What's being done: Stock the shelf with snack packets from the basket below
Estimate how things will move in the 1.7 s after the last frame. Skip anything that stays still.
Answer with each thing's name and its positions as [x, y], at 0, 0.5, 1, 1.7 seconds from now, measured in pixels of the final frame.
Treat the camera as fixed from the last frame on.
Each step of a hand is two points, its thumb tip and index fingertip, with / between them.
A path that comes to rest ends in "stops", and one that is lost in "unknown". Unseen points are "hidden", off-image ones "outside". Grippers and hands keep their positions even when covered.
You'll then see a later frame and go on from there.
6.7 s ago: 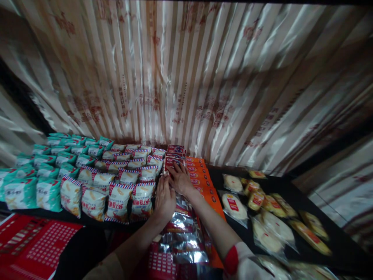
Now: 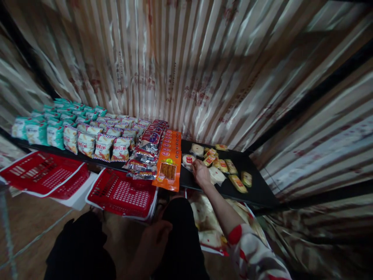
round rice cracker packet with red label: [188, 161] [188, 163] [187, 167] [173, 196]
left hand: [166, 228]/[173, 229] [161, 230]/[170, 232] [143, 232]/[152, 233] [153, 220]/[157, 215]

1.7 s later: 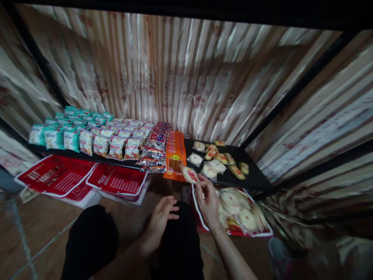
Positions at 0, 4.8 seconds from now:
left hand: [173, 199]/[174, 199] [183, 179]/[180, 178]
right hand: [199, 186]/[197, 186] [181, 217]/[178, 222]

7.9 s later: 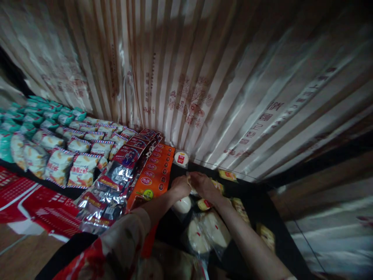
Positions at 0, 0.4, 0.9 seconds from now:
round rice cracker in clear wrapper: [193, 185] [201, 186] [204, 185]
left hand: [187, 185]/[187, 184] [188, 198]/[189, 193] unknown
right hand: [192, 180]/[188, 178] [204, 187]/[198, 179] [192, 195]/[188, 190]

